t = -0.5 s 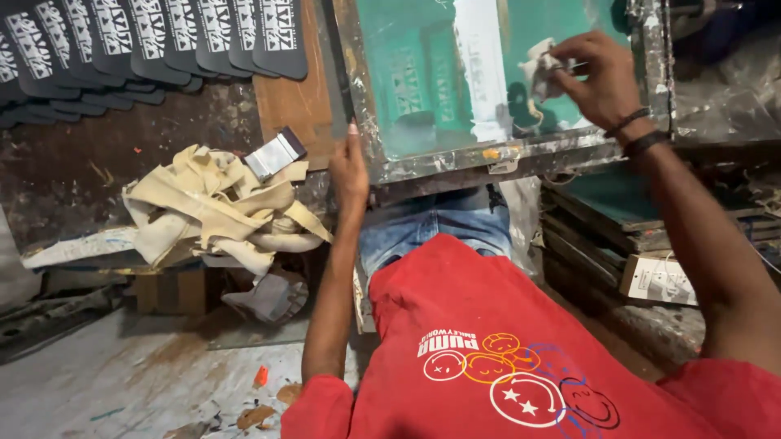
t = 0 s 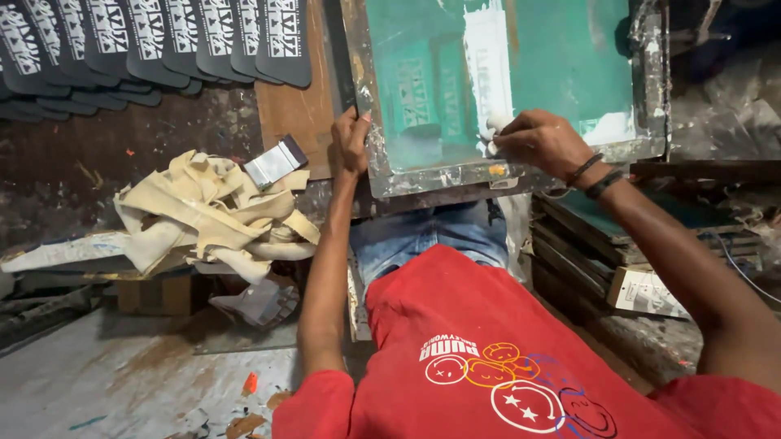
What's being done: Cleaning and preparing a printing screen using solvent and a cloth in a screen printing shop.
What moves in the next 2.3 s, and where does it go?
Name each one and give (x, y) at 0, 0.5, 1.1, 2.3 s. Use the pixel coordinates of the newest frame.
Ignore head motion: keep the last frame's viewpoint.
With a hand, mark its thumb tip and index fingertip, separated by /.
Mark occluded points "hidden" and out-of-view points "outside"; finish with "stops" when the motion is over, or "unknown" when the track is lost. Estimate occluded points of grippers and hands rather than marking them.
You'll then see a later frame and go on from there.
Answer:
small white cloth rag: (497, 132) (491, 109) (499, 88) (507, 73)
right hand: (511, 148)/(497, 137) (505, 103)/(499, 103) (502, 88)/(502, 84) (513, 105)/(506, 101)

